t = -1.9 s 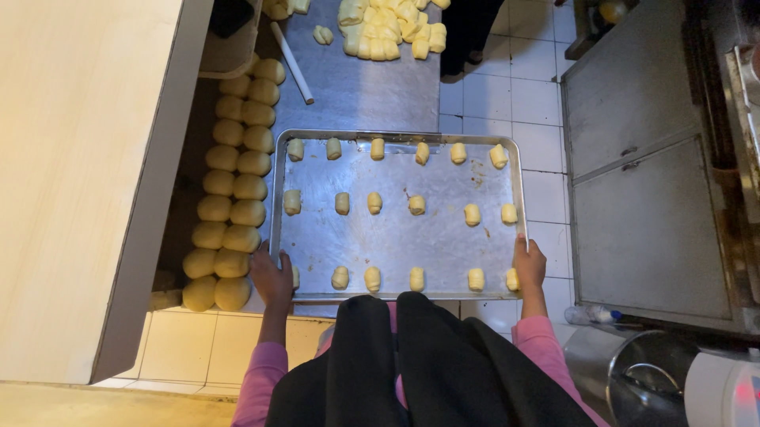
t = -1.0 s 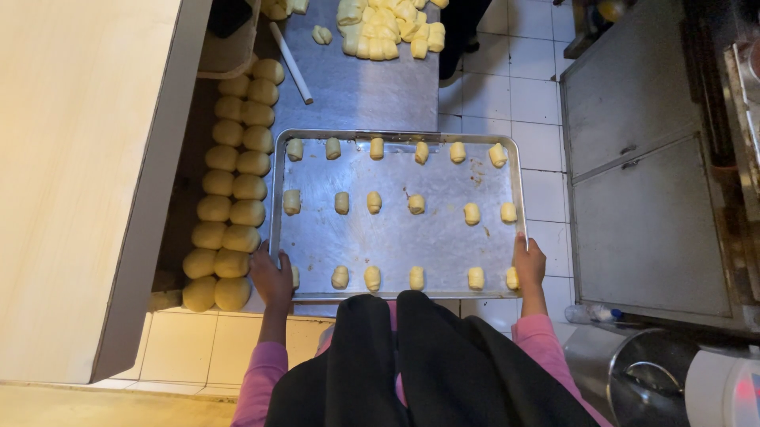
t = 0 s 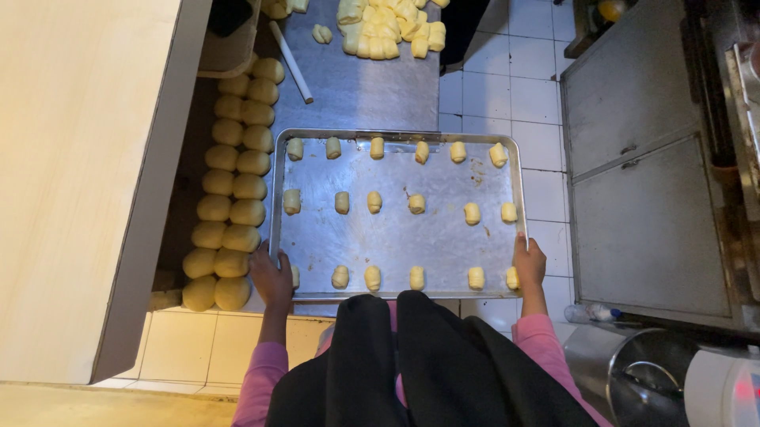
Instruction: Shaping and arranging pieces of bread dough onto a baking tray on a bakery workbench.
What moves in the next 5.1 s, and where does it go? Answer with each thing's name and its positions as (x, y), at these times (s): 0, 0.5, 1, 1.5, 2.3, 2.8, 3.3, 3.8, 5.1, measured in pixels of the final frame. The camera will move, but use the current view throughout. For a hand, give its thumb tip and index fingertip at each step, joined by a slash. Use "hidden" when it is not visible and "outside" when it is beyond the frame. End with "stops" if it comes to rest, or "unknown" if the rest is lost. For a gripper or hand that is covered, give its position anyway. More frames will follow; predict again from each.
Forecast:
metal baking tray with dough rolls: (398, 215) (397, 214) (396, 214) (414, 216) (473, 203) (371, 194) (250, 162) outside outside
left hand: (280, 252)/(266, 241) (279, 252)/(266, 241) (279, 251)/(266, 241) (293, 243)/(281, 238) (273, 277)/(212, 250) (217, 259)/(175, 255) (49, 271)/(43, 279) outside outside/(445, 419)
right hand: (520, 233)/(519, 248) (519, 233)/(518, 246) (520, 233)/(516, 250) (543, 245)/(536, 255) (698, 280)/(677, 276) (576, 218)/(569, 215) (470, 119)/(461, 123) (274, 66)/(261, 65) (490, 355)/(487, 354)

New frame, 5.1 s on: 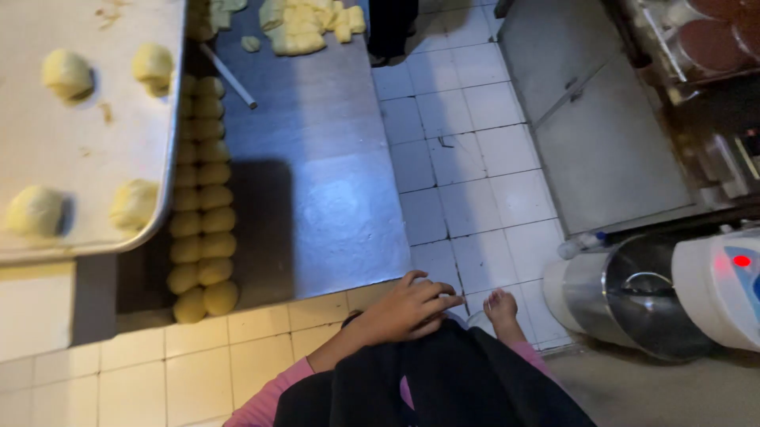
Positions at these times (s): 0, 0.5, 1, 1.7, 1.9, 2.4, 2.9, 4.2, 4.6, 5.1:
small dough piece: (343, 32) (343, 32) (343, 32) (374, 42) (368, 28) (368, 20) (384, 37) (394, 41) (385, 48) (373, 39)
left hand: (438, 318)/(460, 299) (622, 238)/(644, 220) (579, 132)/(585, 116) (394, 53)/(377, 37) (383, 32)/(366, 14) (378, 12)/(367, 19) (386, 30)/(380, 36) (397, 44)/(393, 44) (392, 52)/(387, 53) (380, 31)/(375, 32)
right hand: (500, 288)/(498, 288) (552, 270)/(546, 270) (530, 216)/(528, 222) (524, 176)/(522, 180) (500, 100)/(497, 109) (490, 85)/(489, 92) (438, 21)/(437, 27) (395, 48)/(396, 56) (387, 53)/(392, 56) (369, 46)/(371, 49)

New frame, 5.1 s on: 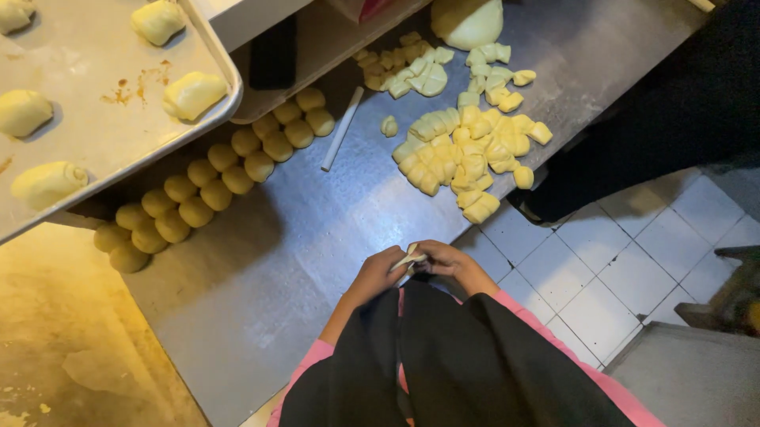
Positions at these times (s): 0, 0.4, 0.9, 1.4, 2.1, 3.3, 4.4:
white plastic dough scraper: hidden hidden hidden hidden hidden outside (516, 111)
small dough piece: (408, 260) (398, 258) (388, 271) (356, 252) (387, 225) (501, 170) hidden
small dough piece: hidden hidden hidden (412, 219) (444, 166) (477, 172) (426, 163)
left hand: (407, 269)/(406, 263) (395, 273)/(394, 267) (385, 276)/(385, 276) (357, 251)/(364, 265) (370, 232)/(368, 218) (442, 192)/(460, 182) (417, 183)/(407, 177)
right hand: (413, 252)/(411, 257) (404, 271)/(392, 250) (390, 284)/(399, 282) (404, 214)/(397, 226) (429, 185)/(428, 168) outside (509, 138)/(501, 132)

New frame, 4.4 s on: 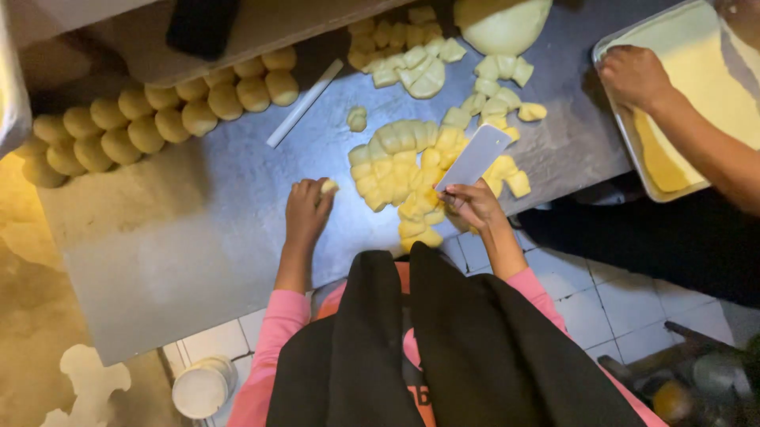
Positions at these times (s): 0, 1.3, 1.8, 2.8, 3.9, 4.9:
white plastic dough scraper: (474, 159) (433, 269) (422, 232) (386, 182) (313, 196) (298, 181)
small dough piece: (329, 186) (263, 184) stops
small dough piece: hidden hidden (370, 183) (316, 169) (309, 203) (304, 203)
left hand: (333, 193)/(327, 181) (379, 117)/(384, 112) (386, 130)/(366, 93) (311, 167)/(305, 163) (315, 211)/(312, 203) (304, 206)/(302, 200)
right hand: (452, 185)/(449, 173) (419, 281)/(429, 273) (411, 247)/(420, 237) (389, 186)/(396, 179) (327, 214)/(320, 180) (314, 200)/(299, 166)

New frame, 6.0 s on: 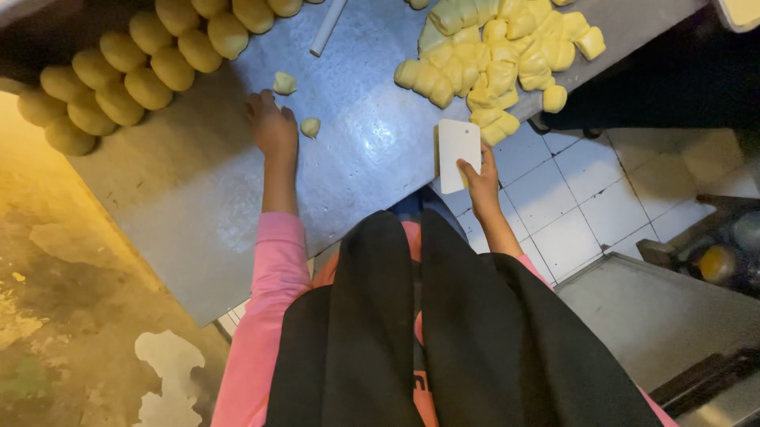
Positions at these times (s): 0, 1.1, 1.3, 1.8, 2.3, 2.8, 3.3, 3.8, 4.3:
white plastic dough scraper: (458, 154) (448, 120) (440, 119) (423, 136) (398, 134) (392, 140) (381, 133) (333, 120) (426, 153)
small dough piece: (411, 75) (408, 100) (377, 123) (392, 143) (386, 140) (384, 140) (377, 138) (357, 143) (338, 148)
left hand: (287, 110)/(274, 95) (392, 118)/(392, 107) (368, 137)/(365, 128) (390, 166)/(394, 138) (396, 156)/(396, 142) (394, 158)/(394, 149) (393, 160)/(392, 148) (363, 156)/(359, 146) (331, 125)/(336, 117)
right hand: (459, 161)/(471, 142) (453, 125)/(464, 103) (444, 122)/(455, 97) (431, 141)/(436, 117) (416, 143)/(404, 108) (413, 153)/(395, 120) (398, 151)/(384, 114) (353, 134)/(327, 96) (437, 163)/(428, 127)

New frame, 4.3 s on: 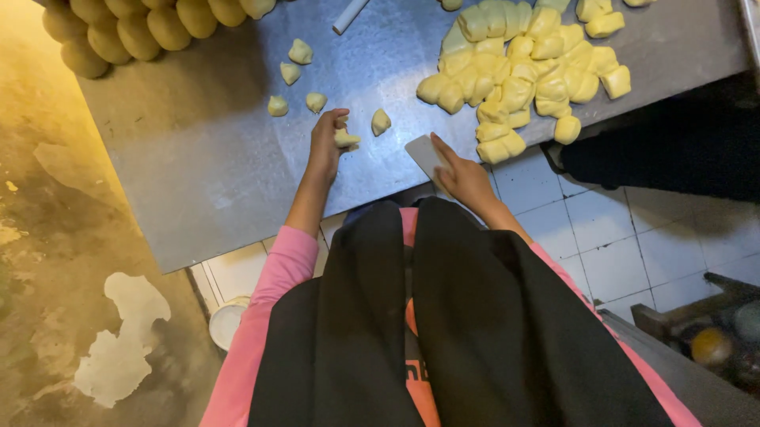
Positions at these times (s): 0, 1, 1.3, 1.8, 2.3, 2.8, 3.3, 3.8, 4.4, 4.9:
white plastic dough scraper: (427, 159) (470, 168) (469, 168) (469, 170) (469, 135) (465, 138) (413, 141) (373, 138) (350, 125) (381, 153)
small dough piece: (346, 139) (327, 76) (331, 84) stops
small dough piece: (431, 89) (431, 89) (431, 89) (448, 95) (419, 120) (372, 130) (375, 135) (366, 144) (350, 142) (337, 140)
left hand: (343, 115)/(349, 110) (320, 54)/(318, 50) (326, 79)/(327, 76) (431, 106)/(440, 99) (410, 132)/(412, 122) (371, 143)/(368, 131) (376, 156)/(374, 144) (369, 155)/(367, 141) (360, 154)/(364, 143) (330, 135)/(334, 125)
right hand: (436, 171)/(435, 134) (472, 175)/(487, 140) (472, 176)/(485, 141) (472, 177)/(489, 146) (473, 137)/(493, 107) (469, 140)/(486, 112) (419, 145)/(430, 115) (384, 156)/(385, 118) (367, 147)/(357, 111) (396, 174)/(386, 137)

